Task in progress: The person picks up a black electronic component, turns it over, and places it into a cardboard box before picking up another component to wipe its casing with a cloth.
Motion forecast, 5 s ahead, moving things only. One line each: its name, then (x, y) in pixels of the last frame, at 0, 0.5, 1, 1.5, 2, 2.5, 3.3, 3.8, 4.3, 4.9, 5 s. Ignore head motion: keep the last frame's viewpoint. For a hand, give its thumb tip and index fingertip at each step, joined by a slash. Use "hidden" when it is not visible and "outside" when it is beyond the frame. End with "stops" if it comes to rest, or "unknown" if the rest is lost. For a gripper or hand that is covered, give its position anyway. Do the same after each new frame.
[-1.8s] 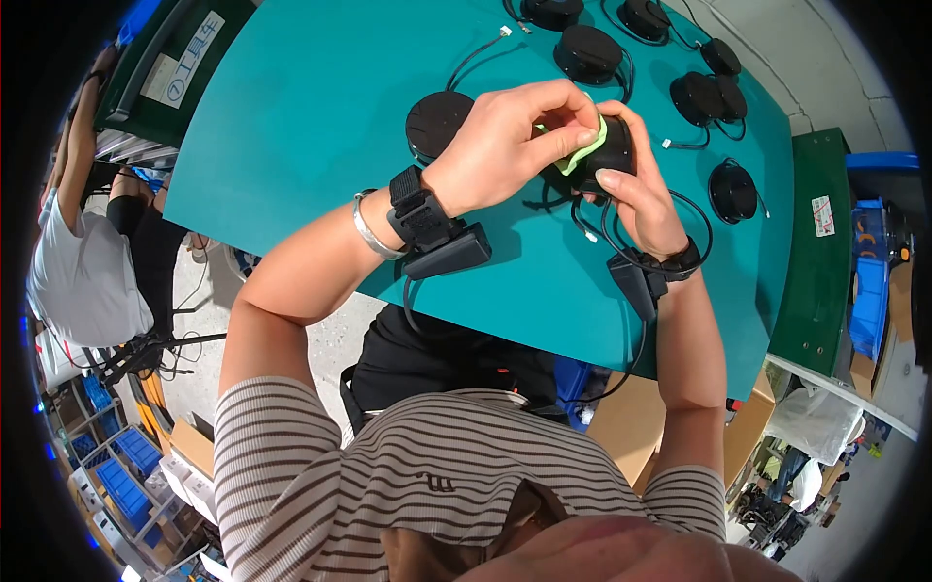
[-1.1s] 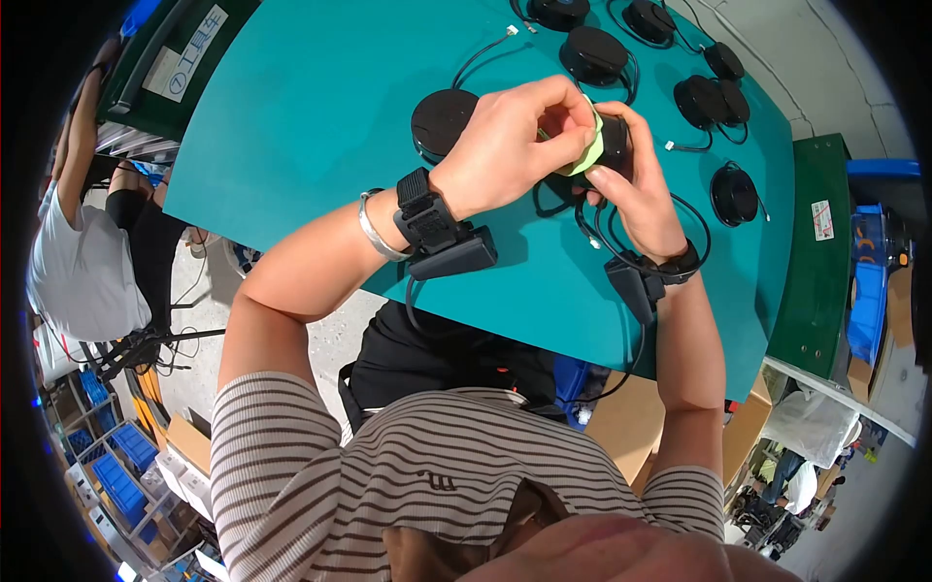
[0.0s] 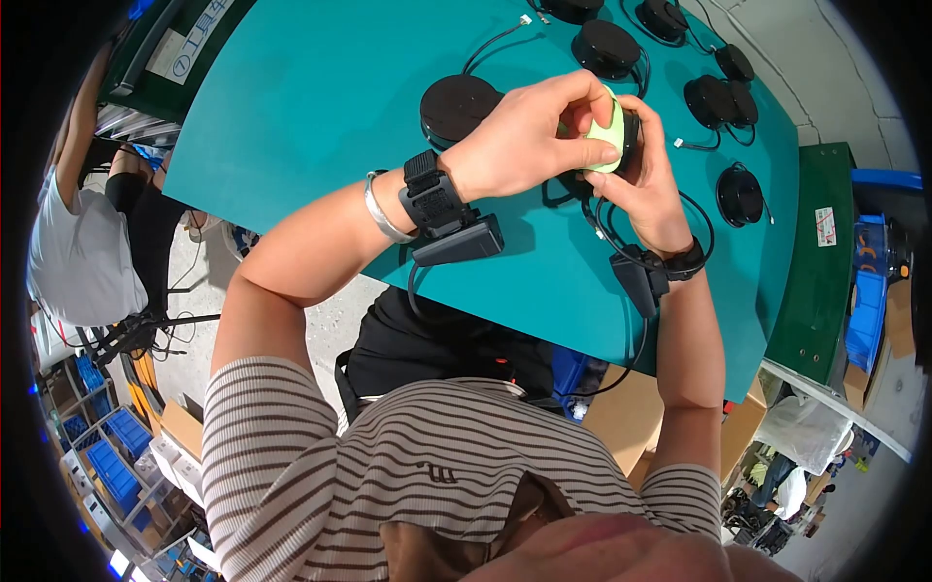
round black component with cables: (612, 141) (608, 141) (606, 140) (611, 141) (615, 141) (616, 141) (620, 162) (613, 164) (615, 146) (611, 156) (607, 165)
light green cloth: (604, 134) (600, 137) (594, 130) (599, 138) (599, 145) (570, 130) (600, 124) (610, 134) (592, 122) (600, 130) (611, 149)
left hand: (611, 138)/(591, 126) (612, 141)/(591, 126) (609, 137)/(583, 121) (613, 139)/(577, 126) (616, 140)/(581, 137) (596, 94)/(572, 106) (605, 111)/(603, 103) (604, 135)/(610, 126) (597, 112)/(587, 105) (604, 127)/(598, 118) (609, 152)/(608, 142)
right hand: (590, 172)/(612, 98) (586, 174)/(607, 99) (586, 170)/(608, 100) (588, 171)/(612, 99) (592, 172)/(615, 100) (600, 167)/(618, 98) (666, 142)/(594, 131) (659, 123)/(587, 135) (712, 131)/(591, 129) (601, 181)/(585, 158) (589, 189)/(580, 173)

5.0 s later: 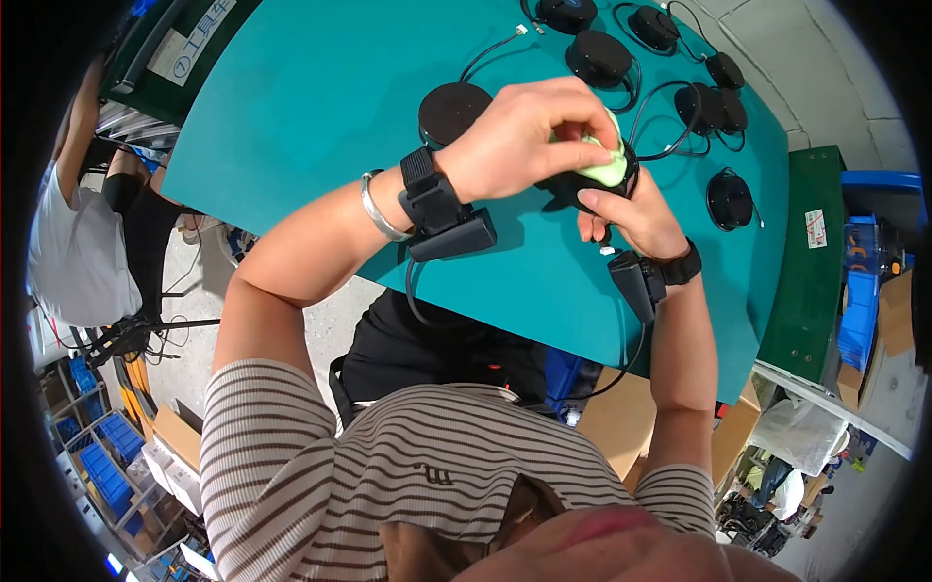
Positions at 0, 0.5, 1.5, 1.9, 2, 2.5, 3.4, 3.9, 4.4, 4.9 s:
round black component with cables: (600, 170) (610, 161) (621, 152) (618, 151) (617, 151) (612, 154) (600, 155) stops
light green cloth: (604, 154) (601, 140) (593, 128) (597, 133) (604, 134) (591, 133) (590, 125) (590, 118) (593, 125) (583, 127)
left hand: (602, 157)/(601, 147) (597, 153)/(597, 145) (601, 131)/(596, 126) (594, 142)/(590, 133) (596, 146)/(594, 138) (594, 138)/(588, 127) (597, 154)/(595, 138) (598, 143)/(593, 131) (600, 138)/(594, 129) (589, 120)/(581, 115)
right hand: (583, 193)/(574, 178) (580, 188)/(577, 158) (584, 178)/(609, 103) (583, 177)/(608, 102) (584, 176)/(608, 102) (580, 182)/(601, 105) stops

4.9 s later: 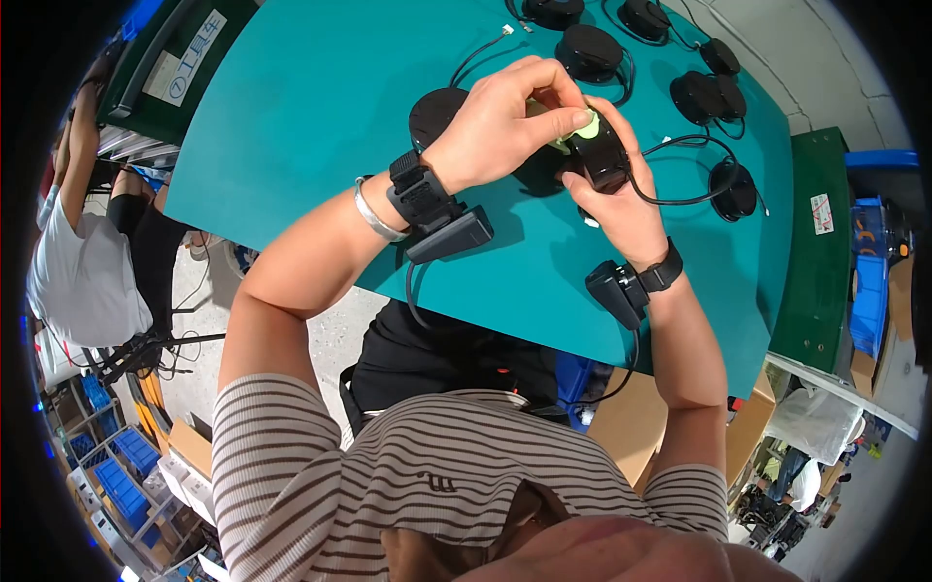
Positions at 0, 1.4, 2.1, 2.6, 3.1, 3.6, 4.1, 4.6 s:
light green cloth: (574, 124) (587, 144) (579, 136) (575, 131) (557, 110) (587, 145) (571, 129) (560, 126)
left hand: (579, 117)/(571, 112) (583, 135)/(582, 129) (578, 132)/(576, 125) (576, 126)/(574, 121) (562, 100)/(556, 94) (580, 137)/(577, 130) (573, 119)/(567, 114) (571, 119)/(560, 116)

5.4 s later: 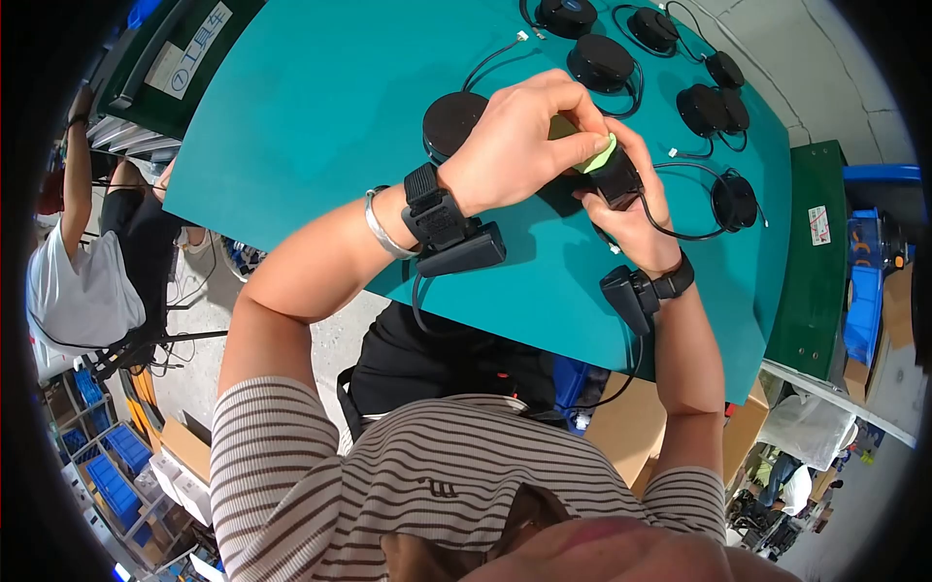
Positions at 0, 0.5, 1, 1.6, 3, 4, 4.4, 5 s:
round black component with cables: (609, 169) (612, 160) (608, 160) (610, 160) (614, 173) (626, 166) stops
light green cloth: (587, 145) (577, 137) (574, 131) (580, 132) (593, 152) (599, 151) (604, 153) (589, 147)
right hand: (589, 196)/(596, 119) (594, 197)/(596, 117) (589, 197)/(592, 114) (591, 196)/(592, 115) (594, 195)/(604, 118) (604, 192)/(619, 114) stops

